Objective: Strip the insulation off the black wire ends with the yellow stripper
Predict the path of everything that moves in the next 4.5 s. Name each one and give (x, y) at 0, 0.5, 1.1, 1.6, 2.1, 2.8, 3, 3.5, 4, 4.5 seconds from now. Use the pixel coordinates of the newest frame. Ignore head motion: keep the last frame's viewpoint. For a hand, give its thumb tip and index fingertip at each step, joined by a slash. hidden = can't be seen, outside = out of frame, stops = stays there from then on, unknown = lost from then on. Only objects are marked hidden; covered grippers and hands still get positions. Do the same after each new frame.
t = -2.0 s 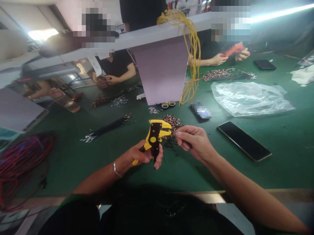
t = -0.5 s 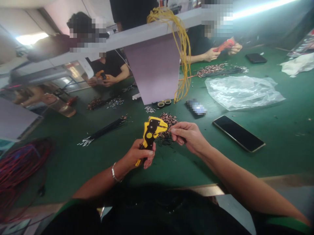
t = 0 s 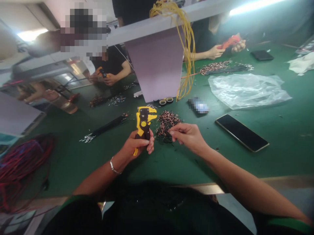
yellow and black wire stripper: (144, 125) (147, 127) (149, 128) (154, 128) (147, 127) (150, 132) stops
short black wire: (168, 132) (161, 140) (160, 144) (160, 145) (167, 134) (173, 126) (173, 126) (172, 128) stops
left hand: (149, 143)/(151, 136) (155, 143)/(155, 136) (156, 146)/(155, 138) (155, 144)/(156, 139) (150, 149)/(153, 138) (146, 155)/(158, 146) stops
right hand: (169, 132)/(169, 134) (163, 143)/(159, 146) (162, 146)/(158, 151) (163, 147)/(162, 153) (168, 136)/(168, 138) (174, 129)/(173, 129) (174, 128)/(174, 128) (172, 130)/(172, 130) stops

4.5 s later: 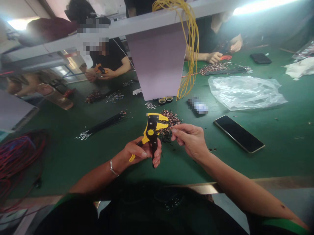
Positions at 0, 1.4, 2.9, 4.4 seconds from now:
yellow and black wire stripper: (151, 133) (150, 133) (141, 122) (148, 125)
short black wire: (171, 129) (171, 128) (167, 134) (168, 131)
left hand: (144, 157)/(160, 147) (151, 155)/(156, 151) (149, 141)/(151, 130) (146, 143)/(156, 134)
right hand: (172, 130)/(172, 130) (173, 130)/(172, 130) (169, 135)/(166, 137) (170, 131)/(168, 133)

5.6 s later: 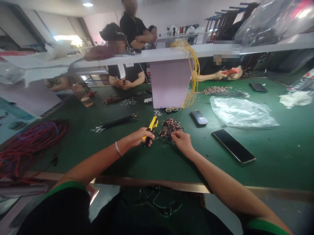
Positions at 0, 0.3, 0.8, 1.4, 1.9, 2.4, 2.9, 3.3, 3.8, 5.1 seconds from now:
yellow and black wire stripper: (151, 127) (143, 126) (147, 122) (151, 133) (152, 134) (153, 135) (154, 136) stops
short black wire: (171, 135) (164, 142) (174, 113) (171, 150) (172, 134) (172, 131) (170, 132) stops
left hand: (154, 137)/(153, 135) (148, 136)/(145, 132) (150, 134)/(149, 129) (144, 151)/(155, 139) (141, 156)/(159, 139) (140, 155)/(159, 141) (140, 154)/(160, 144) (140, 155)/(161, 145) (142, 158)/(160, 146) (150, 156)/(157, 152)
right hand: (172, 135)/(170, 138) (167, 145)/(166, 148) (179, 118)/(177, 120) (175, 154)/(169, 156) (175, 134)/(172, 137) (175, 132)/(172, 134) (171, 134)/(170, 135) stops

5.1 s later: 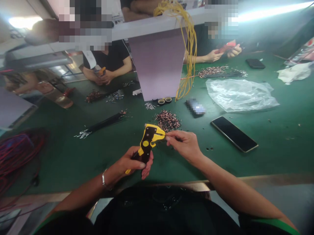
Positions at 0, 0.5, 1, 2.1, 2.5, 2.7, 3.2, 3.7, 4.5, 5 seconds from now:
yellow and black wire stripper: (147, 144) (147, 145) (146, 141) (156, 130) (162, 129) (161, 128) (163, 130) (170, 120) (179, 124) (174, 130)
short black wire: (166, 135) (166, 135) (165, 134) (164, 140) (170, 148) (167, 149) (165, 141) (166, 129) (158, 121) (164, 134)
left hand: (144, 168)/(152, 160) (145, 168)/(151, 162) (138, 167)/(155, 152) (166, 140)/(164, 130) (168, 132)/(168, 125) (167, 133)/(169, 125) (169, 138)/(168, 122) (166, 127)/(169, 117) (159, 117)/(162, 125) (163, 137)/(165, 137)
right hand: (167, 138)/(164, 138) (167, 138)/(164, 139) (167, 135)/(165, 136) (163, 140)/(162, 141) (160, 142)/(163, 146) (159, 143)/(162, 147) (165, 125)/(165, 132) (166, 120)/(167, 122) (173, 124)/(173, 120) (164, 133)/(168, 126)

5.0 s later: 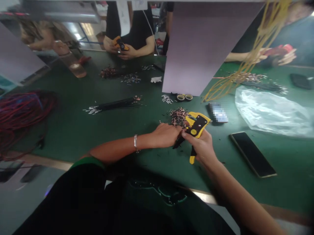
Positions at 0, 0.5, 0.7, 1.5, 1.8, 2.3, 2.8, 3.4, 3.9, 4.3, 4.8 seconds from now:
short black wire: (178, 133) (180, 130) (181, 130) (175, 117) (172, 115) (173, 116) (174, 117) (175, 116) (175, 121) (172, 115) (173, 118)
left hand: (177, 136)/(179, 136) (178, 135)/(183, 134) (179, 136)/(182, 134) (174, 118)/(173, 118) (172, 116)/(172, 117) (174, 115)/(173, 116) (174, 116)/(174, 117) (175, 116)/(176, 116) (175, 119)/(174, 116) (172, 115)/(171, 113) (174, 118)/(173, 116)
right hand: (182, 133)/(187, 126) (186, 131)/(189, 123) (187, 131)/(191, 123) (184, 133)/(185, 126) (181, 137)/(183, 126) (181, 144)/(181, 128) (182, 145)/(179, 129) (183, 143)/(179, 128) (183, 143)/(180, 128) (183, 144)/(179, 128) (179, 145)/(178, 130)

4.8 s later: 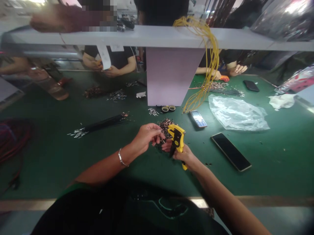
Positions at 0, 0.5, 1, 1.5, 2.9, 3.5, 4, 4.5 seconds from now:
yellow and black wire stripper: (177, 142) (175, 144) (175, 145) (178, 141) (178, 142) (176, 143) (173, 142) (170, 145)
short black wire: (160, 133) (158, 133) (156, 136) (158, 136) (163, 142) (163, 145) (164, 142) (162, 144)
left hand: (161, 132)/(160, 130) (160, 130)/(159, 130) (161, 132)/(160, 131) (162, 133)/(161, 131) (165, 142)/(166, 140) (168, 146)/(170, 146) (164, 147)/(170, 150) (165, 148)/(164, 154)
right hand: (170, 156)/(167, 142) (171, 159)/(166, 145) (168, 156)/(166, 149) (171, 150)/(168, 145) (171, 156)/(167, 144) (171, 156)/(168, 149) (173, 155)/(168, 146) (175, 155)/(172, 139)

